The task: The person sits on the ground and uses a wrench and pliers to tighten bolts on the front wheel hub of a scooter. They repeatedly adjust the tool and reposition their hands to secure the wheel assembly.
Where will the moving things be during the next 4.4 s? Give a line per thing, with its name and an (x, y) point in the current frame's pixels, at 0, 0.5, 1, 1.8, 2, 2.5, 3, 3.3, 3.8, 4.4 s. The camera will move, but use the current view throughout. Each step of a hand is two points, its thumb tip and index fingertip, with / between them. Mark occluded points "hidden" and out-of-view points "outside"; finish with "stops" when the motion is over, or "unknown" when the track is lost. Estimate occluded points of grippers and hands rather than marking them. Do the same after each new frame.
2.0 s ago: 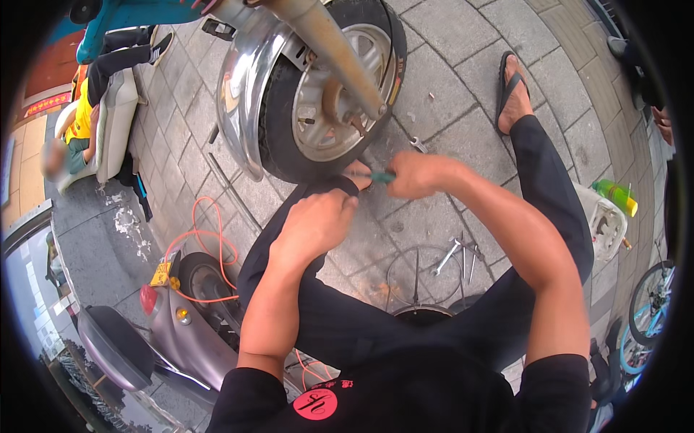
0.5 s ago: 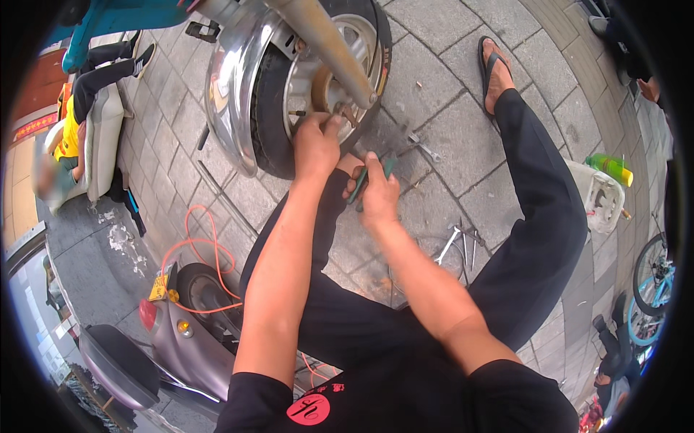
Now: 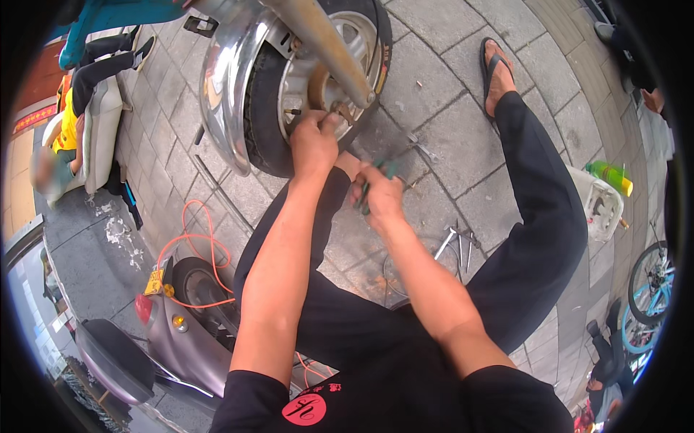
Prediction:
green-handled pliers: (385, 171) (371, 166) (382, 159) (368, 180) (373, 176) (382, 148) (393, 130) (408, 175) (352, 178) (475, 224)
left hand: (335, 117)/(329, 118) (339, 114)/(333, 118) (336, 116)/(329, 119) (361, 212)/(351, 208) (365, 222)/(355, 216) (369, 227)/(355, 218) (373, 228)/(365, 219) (347, 157)/(341, 154) (331, 131)/(324, 126) (352, 146)/(352, 148)
right hand: (362, 164)/(359, 169) (347, 159)/(345, 161) (359, 153)/(357, 156) (393, 181)/(397, 175) (400, 178)/(405, 172) (404, 158)/(411, 155) (402, 144)/(419, 146) (416, 191)/(423, 201) (339, 183)/(343, 196) (450, 200)/(459, 195)

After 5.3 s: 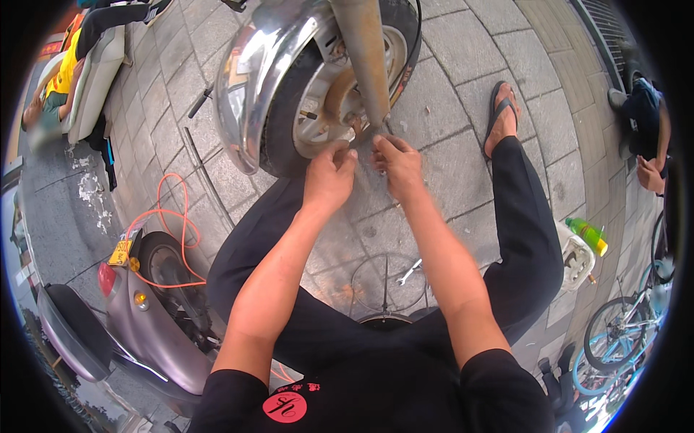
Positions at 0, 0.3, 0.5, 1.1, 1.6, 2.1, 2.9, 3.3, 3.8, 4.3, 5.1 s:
black brake cable: (418, 45) (419, 36) (424, 38) (427, 39) (426, 36) (421, 38) (413, 11) hidden hidden hidden (404, 17)
left hand: (352, 153)/(345, 147) (355, 142)/(349, 118) (349, 133)/(349, 106) (343, 125)/(350, 105) (344, 132)/(349, 108) (342, 132)/(345, 110) (364, 135)/(362, 131) (372, 130)/(378, 125) (366, 119)/(372, 123) (369, 126)/(362, 113) (378, 127)/(362, 111)
right hand: (378, 138)/(375, 138) (367, 126)/(365, 127) (366, 123)/(364, 126) (359, 123)/(363, 118) (360, 124)/(361, 119) (361, 124)/(362, 122) (372, 117)/(377, 109) (379, 117)/(384, 103) (383, 117)/(387, 106) (382, 125)/(386, 111) (369, 131)/(371, 131)

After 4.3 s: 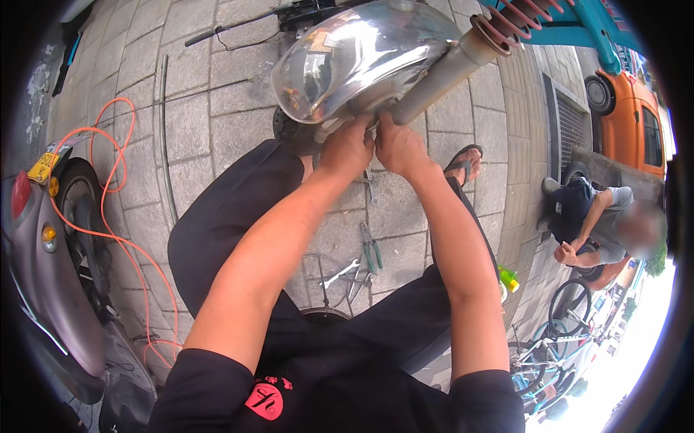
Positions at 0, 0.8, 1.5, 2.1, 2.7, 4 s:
black brake cable: hidden (459, 73) (431, 77) (413, 87) stops
left hand: (370, 133)/(367, 120) (371, 137)/(364, 118) (363, 125)/(355, 112) (359, 122)/(351, 112) (346, 123)/(352, 110) (346, 120)/(351, 110)
right hand: (378, 136)/(386, 127) (371, 136)/(369, 137) (355, 140)/(353, 120) (353, 128)/(351, 125) (356, 121)/(351, 122) (355, 121)/(354, 126)

